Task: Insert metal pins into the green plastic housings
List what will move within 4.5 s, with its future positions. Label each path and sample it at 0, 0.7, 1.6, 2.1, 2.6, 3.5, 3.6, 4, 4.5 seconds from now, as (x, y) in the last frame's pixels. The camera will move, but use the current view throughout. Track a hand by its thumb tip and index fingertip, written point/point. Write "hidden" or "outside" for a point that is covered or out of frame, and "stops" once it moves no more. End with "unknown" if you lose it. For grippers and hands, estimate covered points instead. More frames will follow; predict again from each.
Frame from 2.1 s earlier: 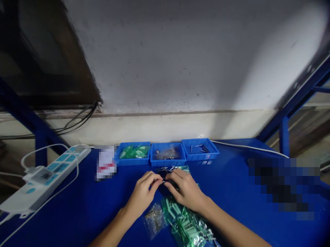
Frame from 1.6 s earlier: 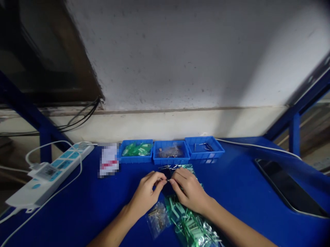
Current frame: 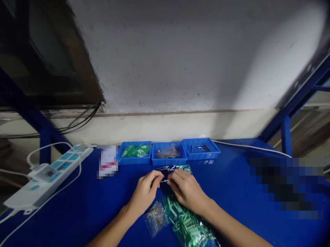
left hand: (160, 177)/(163, 179) (163, 179)/(163, 185) (159, 172)/(159, 172) (158, 172)/(160, 177) (162, 177)/(164, 182) (163, 178)/(164, 183) (162, 178)/(164, 183) (163, 178)/(165, 170) (156, 176)/(157, 179)
right hand: (170, 182)/(169, 183) (170, 180)/(169, 182) (173, 174)/(171, 172) (170, 179)/(168, 176) (170, 180)/(170, 184) (170, 179)/(170, 182) (170, 180)/(169, 181) (193, 159)/(193, 158) (172, 174)/(171, 169)

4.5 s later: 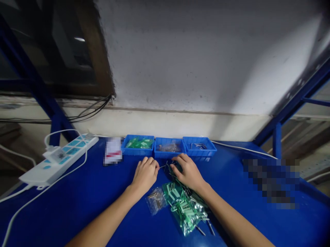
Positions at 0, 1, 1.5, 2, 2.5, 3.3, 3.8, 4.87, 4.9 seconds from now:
left hand: (157, 167)/(158, 169) (159, 164)/(162, 163) (161, 164)/(164, 160) (162, 162)/(164, 161) (164, 165)/(165, 169) (163, 164)/(163, 167) (163, 164)/(163, 168) (166, 166)/(167, 164) (166, 166)/(167, 164)
right hand: (172, 165)/(172, 161) (168, 170)/(170, 167) (168, 170)/(170, 165) (171, 168)/(171, 168) (171, 168)/(170, 165) (169, 171)/(168, 169) (171, 169)/(170, 168) stops

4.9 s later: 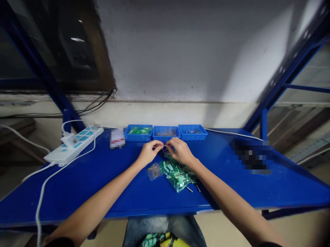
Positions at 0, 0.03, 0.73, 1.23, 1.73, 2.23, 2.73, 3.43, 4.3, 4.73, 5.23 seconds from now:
left hand: (162, 146)/(163, 145) (162, 146)/(163, 145) (161, 144)/(161, 146) (161, 145)/(162, 144) (159, 147)/(159, 151) (156, 147)/(157, 148) (155, 147)/(154, 153) (162, 141)/(162, 148) (164, 145)/(164, 150) stops

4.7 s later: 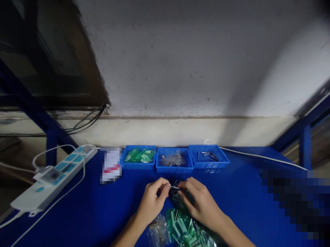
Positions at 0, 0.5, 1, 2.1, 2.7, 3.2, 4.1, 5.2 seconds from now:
left hand: (170, 184)/(170, 192) (171, 185)/(171, 192) (171, 185)/(171, 195) (166, 182)/(165, 193) (170, 188)/(172, 187) (169, 188)/(171, 185) (170, 188)/(172, 187) (169, 188)/(170, 189)

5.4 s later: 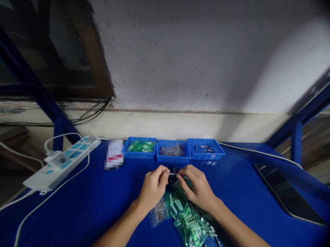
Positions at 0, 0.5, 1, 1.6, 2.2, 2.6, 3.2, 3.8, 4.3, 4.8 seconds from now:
thin metal pin: (173, 174) (174, 175) (203, 148) hidden hidden hidden hidden hidden hidden hidden
thin metal pin: hidden hidden hidden (173, 174) (173, 178) (175, 173) (169, 177) stops
left hand: (168, 173)/(169, 178) (171, 175)/(169, 185) (170, 183)/(172, 184) (168, 171)/(167, 180) (170, 172)/(168, 185) (171, 174)/(170, 174) (164, 175)/(165, 178) (165, 178)/(167, 181) (164, 179)/(165, 183) (164, 178)/(163, 183)
right hand: (180, 178)/(178, 178) (181, 177)/(177, 177) (208, 156)/(203, 148) (194, 173)/(190, 181) (177, 181)/(175, 181) (179, 175)/(178, 178) (174, 178)/(173, 183) (174, 179)/(172, 181) stops

